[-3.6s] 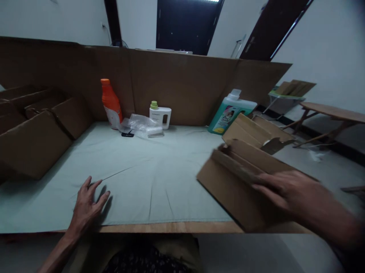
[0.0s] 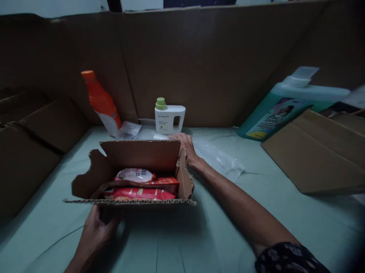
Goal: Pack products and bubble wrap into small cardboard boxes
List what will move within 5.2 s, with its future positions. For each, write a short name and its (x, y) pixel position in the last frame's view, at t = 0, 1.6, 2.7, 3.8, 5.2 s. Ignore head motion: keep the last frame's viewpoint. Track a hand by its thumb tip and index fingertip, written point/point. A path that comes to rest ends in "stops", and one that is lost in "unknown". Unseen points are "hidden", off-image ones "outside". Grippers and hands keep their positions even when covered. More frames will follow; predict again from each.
cardboard box with red and white snack packs: (137, 180) (151, 153) stops
large bubble wrap sheet: (220, 159) outside (146, 248) (142, 253) (149, 236)
left hand: (119, 206)/(112, 200) outside/(173, 233) outside/(153, 250) outside/(129, 230) outside/(144, 229)
right hand: (172, 147)/(167, 140) outside (167, 222)/(155, 210) outside/(178, 255) outside/(153, 230)

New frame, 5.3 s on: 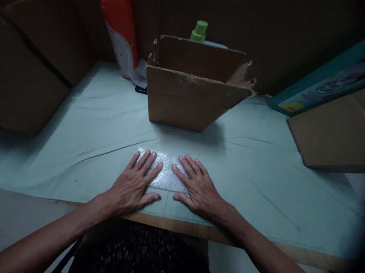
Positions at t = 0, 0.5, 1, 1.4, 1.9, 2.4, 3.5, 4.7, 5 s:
cardboard box with red and white snack packs: (194, 85) (194, 85) (194, 85) (194, 85) (194, 85) (194, 85) (194, 85) (194, 90) (187, 122)
large bubble wrap sheet: (165, 171) (169, 172) (165, 185) (163, 179) (163, 176) (161, 173) (156, 173) (240, 146) (327, 92)
left hand: (160, 197)/(163, 165) (156, 190)/(160, 165) (154, 150)/(159, 139) (159, 148)/(166, 135) (163, 206)/(170, 187) (153, 189)/(158, 175) (149, 176)/(144, 158) (171, 88)/(179, 82) (152, 134)/(164, 140)
right hand: (171, 195)/(171, 167) (193, 188)/(184, 181) (190, 200)/(181, 189) (198, 208)/(181, 197) (183, 202)/(171, 198) (179, 190)/(175, 171) (170, 182)/(165, 173) (261, 164)/(253, 150) unknown

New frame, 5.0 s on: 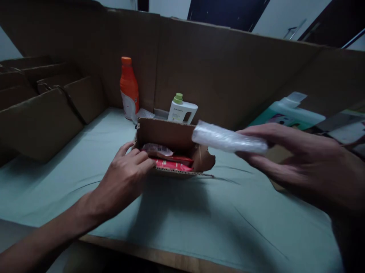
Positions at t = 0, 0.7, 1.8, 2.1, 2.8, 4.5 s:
cardboard box with red and white snack packs: (170, 152) (162, 153) (189, 162) (112, 154) (109, 145) (101, 103)
large bubble wrap sheet: (228, 140) hidden (196, 160) (196, 160) (196, 160) hidden
left hand: (147, 159)/(155, 163) (145, 171)/(151, 176) (157, 196)/(145, 165) (98, 187)/(81, 171) (89, 176)/(91, 166) (111, 152)/(113, 148)

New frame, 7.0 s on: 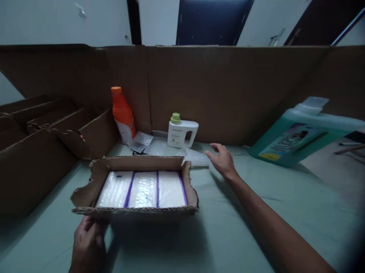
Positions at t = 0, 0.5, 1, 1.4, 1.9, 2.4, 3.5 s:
cardboard box with tissue packs: (140, 191) (163, 203) (165, 207) (162, 207) (165, 205) (168, 202) hidden
left hand: (109, 216)/(107, 211) (99, 216)/(104, 205) (101, 211)/(104, 207) (104, 210)/(109, 211) (103, 207)/(111, 207) (104, 205)/(113, 201) unknown
right hand: (201, 149)/(202, 146) (160, 155)/(157, 156) (167, 126)/(164, 124) (161, 133)/(160, 135) (155, 140)/(156, 134) (150, 145)/(150, 140) (161, 134)/(156, 131)

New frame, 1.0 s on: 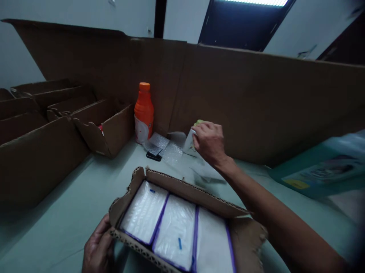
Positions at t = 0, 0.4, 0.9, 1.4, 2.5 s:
left hand: (115, 221)/(116, 214) (120, 221)/(124, 222) (121, 218)/(126, 217) (120, 215)/(127, 210) unknown
right hand: (192, 135)/(188, 131) (181, 140)/(178, 141) (172, 145)/(173, 139) (165, 149)/(165, 144) (180, 140)/(176, 136)

